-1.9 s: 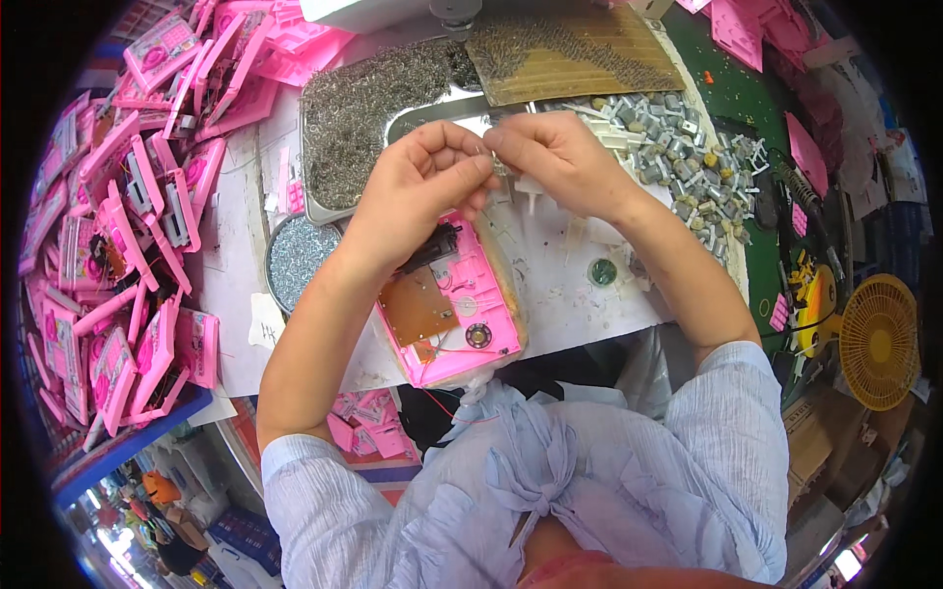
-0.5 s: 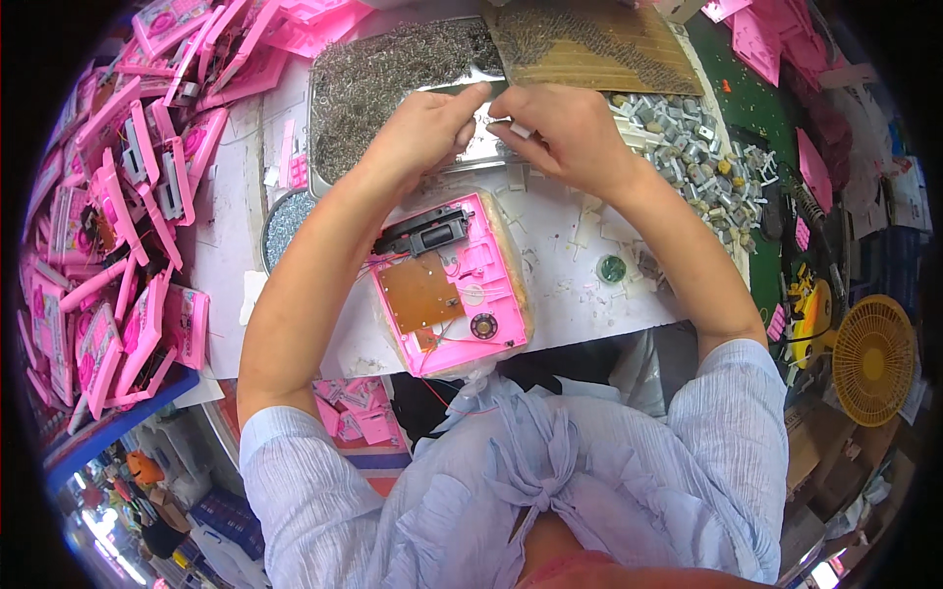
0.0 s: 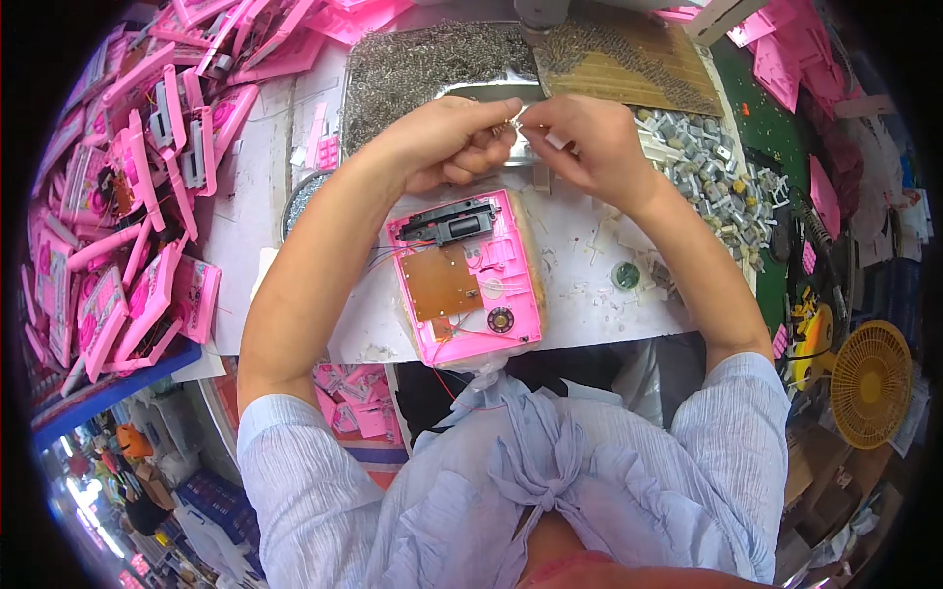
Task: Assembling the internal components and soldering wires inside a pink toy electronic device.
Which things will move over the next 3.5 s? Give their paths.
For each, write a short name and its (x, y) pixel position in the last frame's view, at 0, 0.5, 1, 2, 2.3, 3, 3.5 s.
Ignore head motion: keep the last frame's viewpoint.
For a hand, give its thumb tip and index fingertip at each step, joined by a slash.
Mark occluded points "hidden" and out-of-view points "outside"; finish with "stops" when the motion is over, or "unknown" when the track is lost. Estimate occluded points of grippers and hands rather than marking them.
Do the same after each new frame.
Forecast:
small white plastic lever: (539, 133) (560, 119) (528, 138) (557, 305) (533, 364) (606, 295) (566, 262)
small metal coil spring: (516, 121) (520, 120) (501, 129) (510, 308) (533, 303) (579, 292) (538, 261)
left hand: (520, 110)/(503, 146) (505, 110)/(504, 135) (504, 107)/(482, 149) (500, 321)/(513, 321) (502, 352)/(512, 369) (516, 299)/(508, 293) (516, 303)/(510, 294)
right hand: (529, 134)/(526, 116) (529, 117)/(530, 111) (518, 133)/(510, 123) (513, 300)/(515, 285) (525, 380)/(513, 355) (627, 299)/(596, 282) (577, 274)/(567, 252)

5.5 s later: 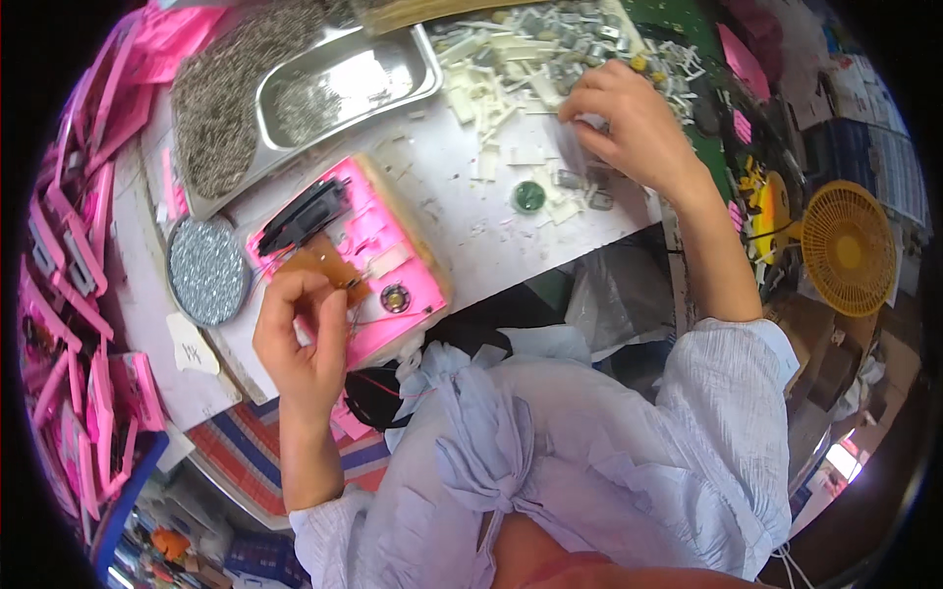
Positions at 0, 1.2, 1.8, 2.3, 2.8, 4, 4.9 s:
small grey metal motor: hidden (600, 115) (601, 130) (605, 137) (536, 189) (457, 289) (427, 308)
left hand: (332, 289)/(322, 285) (521, 58)/(508, 63) outside outside (478, 138)/(478, 116) (436, 315)/(417, 294) (413, 328)/(396, 320)
right hand: (581, 126)/(575, 116) (586, 140)/(597, 86) (593, 155)/(601, 104) (599, 160)/(603, 112) (552, 198)/(529, 168) (472, 307)/(438, 269) (449, 311)/(420, 309)

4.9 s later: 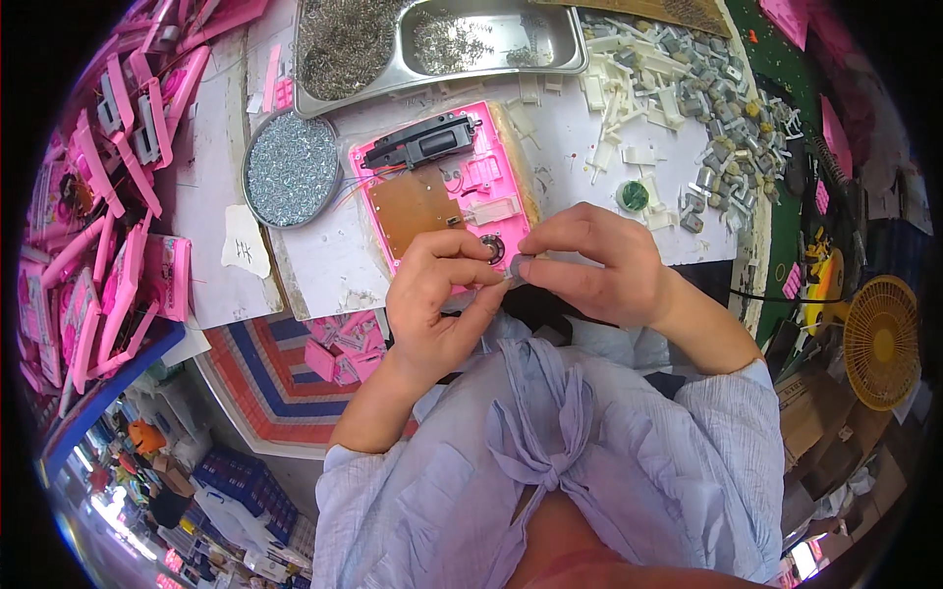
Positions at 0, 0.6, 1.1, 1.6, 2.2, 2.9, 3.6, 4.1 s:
small grey metal motor: (523, 267) (488, 171) (488, 169) hidden hidden hidden (483, 170) (483, 170)
thin yellow wire: hidden (412, 191) (406, 192) (401, 200) (438, 201) (452, 170) (468, 175) hidden
left hand: (500, 284)/(490, 269) (414, 221)/(407, 220) (406, 217)/(398, 217) (404, 221)/(394, 212) (420, 230)/(396, 205) (447, 202)/(447, 163) (456, 186)/(451, 178) (465, 200)/(463, 191)
right hand: (543, 277)/(524, 264) (504, 181)/(498, 155) (502, 177)/(500, 154) (423, 188)/(405, 175) (448, 179)/(442, 167) (480, 171)/(473, 159) (730, 192)/(733, 183) (849, 234)/(840, 221)

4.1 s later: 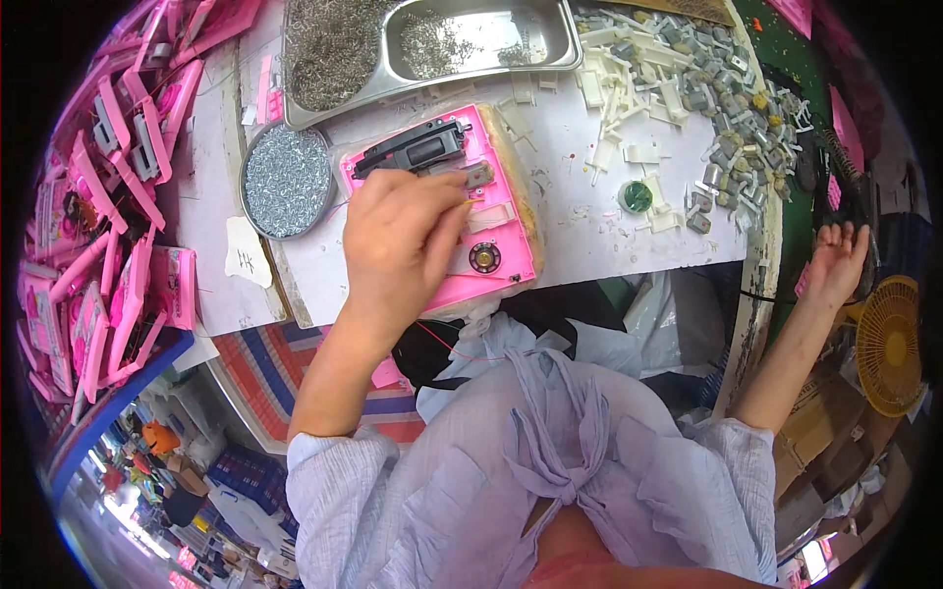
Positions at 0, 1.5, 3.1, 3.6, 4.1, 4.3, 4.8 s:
black soldering iron: (858, 228) (430, 169) stops
thin yellow wire: hidden (452, 209) (472, 211) (469, 205) stops
left hand: (460, 206)/(456, 197) (448, 216)/(435, 208) (466, 222)/(455, 211) stops
right hand: (862, 231)/(852, 217) (498, 179)/(435, 142) (501, 179)/(447, 151) stops

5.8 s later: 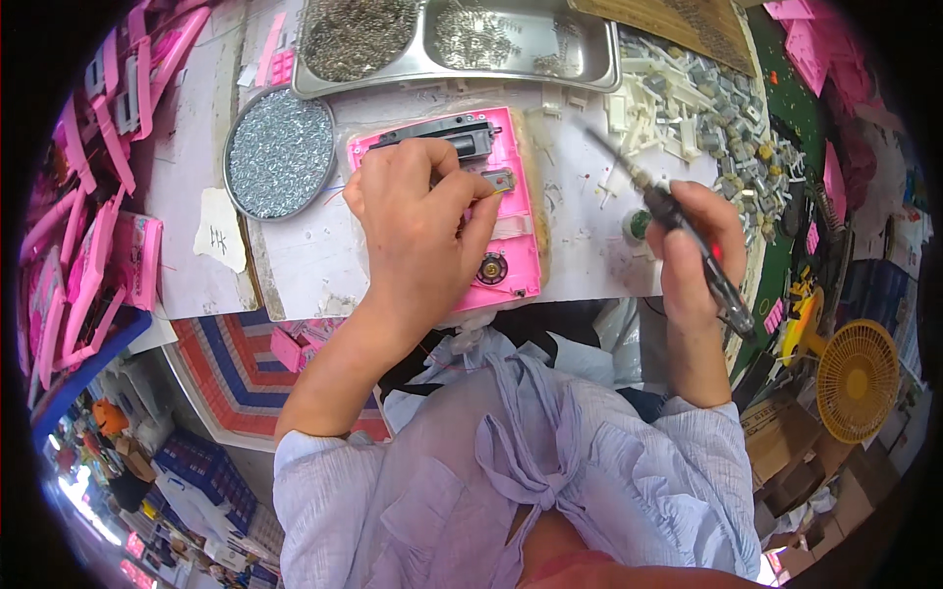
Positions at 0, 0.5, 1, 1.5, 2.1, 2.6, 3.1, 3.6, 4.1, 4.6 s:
black soldering iron: (678, 228) (623, 268) (619, 270) (638, 269) (647, 277) (645, 274) (627, 262) (612, 258) stops
thin yellow wire: (481, 199) (505, 188) (505, 187) (503, 187) (509, 186) hidden hidden hidden hidden hidden
right hand: (658, 232)/(667, 194) (597, 275)/(608, 244) (593, 276)/(605, 249) (613, 278)/(632, 246) (622, 283)/(645, 258) (623, 284)/(641, 258) (600, 262)/(618, 238) (586, 262)/(599, 234) stops

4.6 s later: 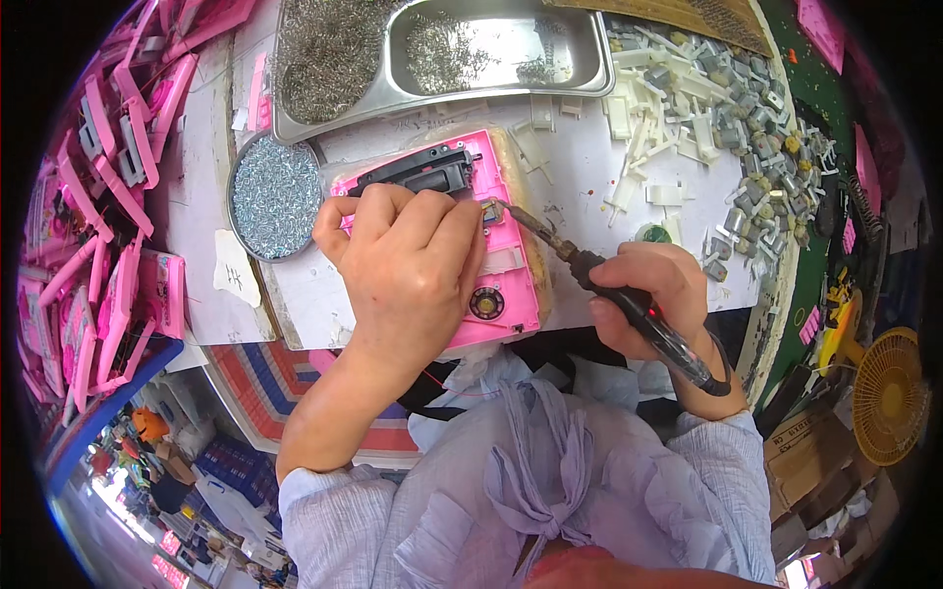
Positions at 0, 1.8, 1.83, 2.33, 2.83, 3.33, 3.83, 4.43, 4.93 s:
black soldering iron: (619, 292) (640, 285) (639, 285) (561, 225) (454, 219) (511, 195) (569, 282) (544, 287) (550, 289)
left hand: (469, 222)/(472, 212) (382, 246)/(351, 192) (378, 252)/(349, 204) (417, 217)/(411, 209) (416, 214)/(416, 200) (423, 224)/(419, 222) (413, 222)/(406, 222) stops
right hand: (591, 293)/(600, 267) (618, 283)/(631, 256) (617, 284)/(630, 256) (519, 262)/(511, 186) (436, 250)/(395, 187) (463, 212)/(452, 135) (544, 282)/(548, 241) (528, 284)/(516, 259) (535, 281)/(507, 276)

